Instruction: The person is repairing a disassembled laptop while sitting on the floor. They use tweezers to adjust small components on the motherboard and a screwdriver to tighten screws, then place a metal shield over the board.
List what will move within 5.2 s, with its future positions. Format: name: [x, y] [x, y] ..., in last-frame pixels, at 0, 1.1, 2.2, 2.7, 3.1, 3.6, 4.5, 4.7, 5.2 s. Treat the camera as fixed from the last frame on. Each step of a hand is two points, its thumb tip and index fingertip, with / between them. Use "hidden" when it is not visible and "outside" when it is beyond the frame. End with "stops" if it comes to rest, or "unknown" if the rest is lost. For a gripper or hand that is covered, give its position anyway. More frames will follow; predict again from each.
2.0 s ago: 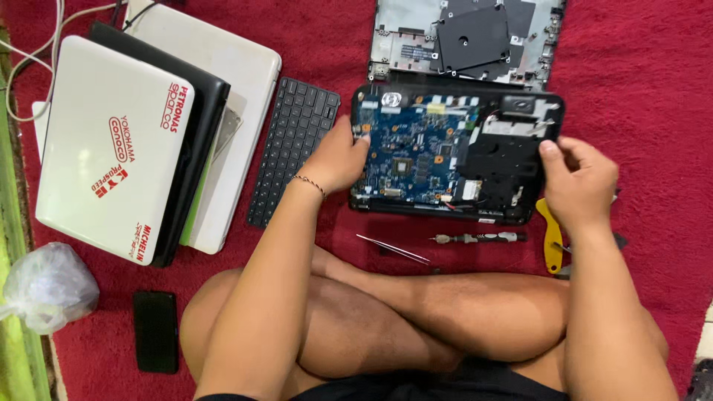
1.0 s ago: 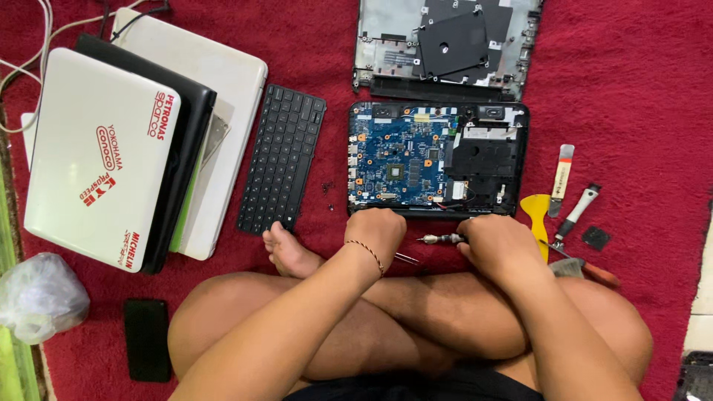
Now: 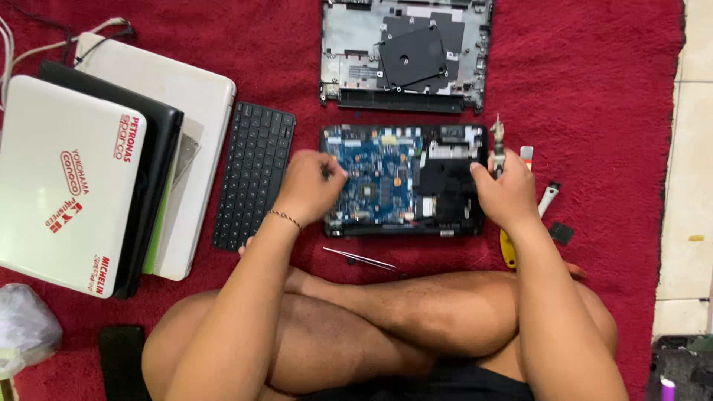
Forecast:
black and silver screwdriver: [498, 156] [463, 153] [505, 152] [515, 140] [500, 142] [498, 144] stops
black square cover plate: [412, 59] [412, 59] [412, 59] [412, 59] [412, 59] [413, 61] [473, 158] [462, 163] [456, 158]
left hand: [342, 170]/[340, 173] [358, 157]/[358, 157] [304, 205]/[303, 210] [311, 189]/[311, 192] [361, 158]/[360, 134] [399, 90]/[388, 68] [409, 192]/[408, 164] [404, 199]/[408, 179] [413, 185]/[415, 173]
right hand: [473, 165]/[492, 171] [468, 172]/[473, 157] [505, 171]/[504, 144] [508, 145]/[513, 150] [498, 137]/[516, 123] [431, 59]/[446, 42] [506, 157]/[512, 140] [494, 160]/[498, 143] [487, 160]/[489, 143]

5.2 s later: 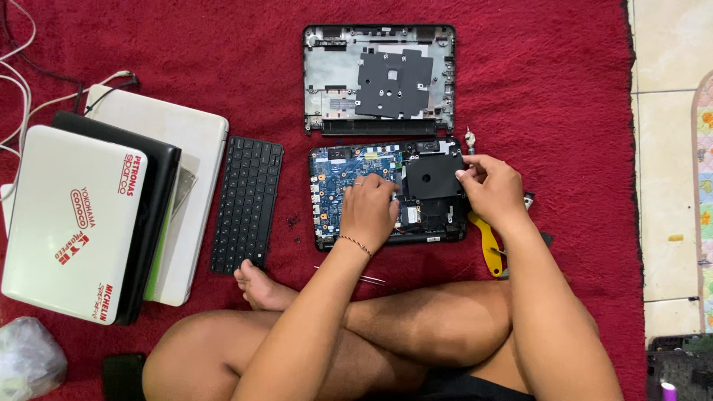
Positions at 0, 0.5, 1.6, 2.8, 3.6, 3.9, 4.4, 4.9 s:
left hand: [395, 204]/[395, 193] [397, 206]/[401, 192] [404, 202]/[401, 181] [400, 204]/[399, 203] [398, 199]/[398, 200] [401, 206]/[401, 201] [402, 198]/[407, 187] [374, 105]/[364, 82]
right hand: [462, 177]/[462, 160] [459, 178]/[461, 160] [455, 178]/[459, 167] [463, 182]/[461, 178] [456, 187]/[457, 184] [458, 188]/[459, 184] [460, 180]/[461, 177] [419, 102]/[433, 90]

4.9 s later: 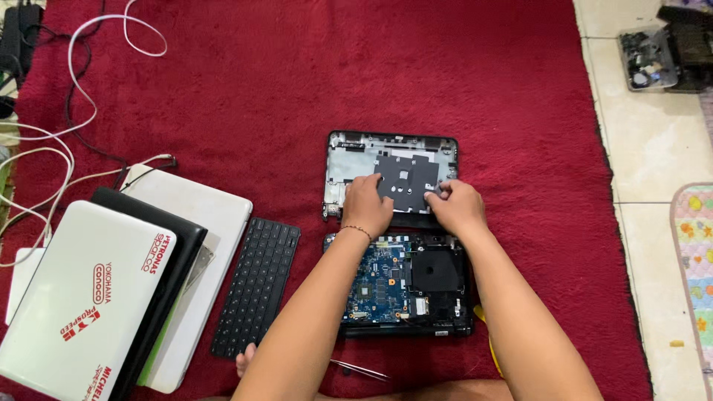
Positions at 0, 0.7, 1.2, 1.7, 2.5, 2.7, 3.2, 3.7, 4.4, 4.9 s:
silver and black metal shield: [405, 184] [401, 275] [377, 267] [368, 267] [364, 282] stops
left hand: [388, 200]/[379, 178] [346, 285]/[345, 243] [350, 276]/[342, 253] [350, 278]/[341, 263] [327, 275]/[333, 265] [330, 278]/[331, 268] stops
right hand: [428, 198]/[439, 188] [455, 271]/[454, 266] [410, 268]/[416, 254] [399, 273]/[410, 239] [395, 282]/[399, 258] stops

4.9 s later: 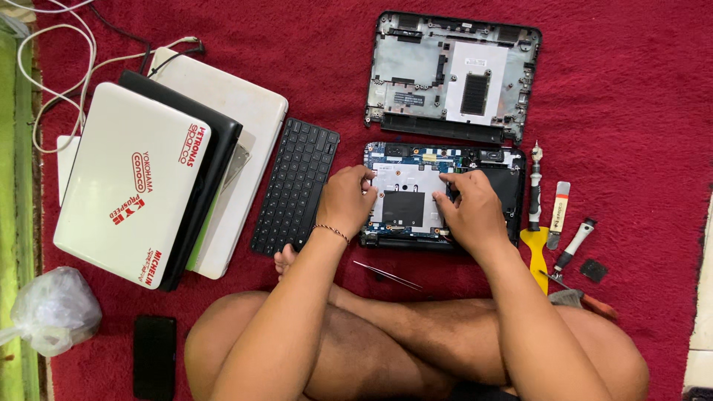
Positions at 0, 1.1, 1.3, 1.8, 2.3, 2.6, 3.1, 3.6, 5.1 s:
black and silver screwdriver: [535, 186] [535, 186] [535, 186] [543, 178] [379, 222] [403, 210] [411, 203] [411, 205] [477, 192]
left hand: [371, 190]/[372, 179] [372, 191]/[372, 179] [375, 191]/[373, 175] [349, 180]/[350, 173] [328, 222]/[336, 217] [331, 224]/[337, 217] [319, 228]/[324, 217] [328, 226]/[333, 216] [392, 179]/[394, 179]
right hand: [441, 195]/[443, 176] [439, 197]/[444, 177] [495, 181]/[496, 163] [530, 195]/[535, 195] [421, 227]/[419, 208] [436, 215]/[434, 200] [441, 209]/[440, 194] [438, 211]/[437, 198] [484, 190]/[497, 192]

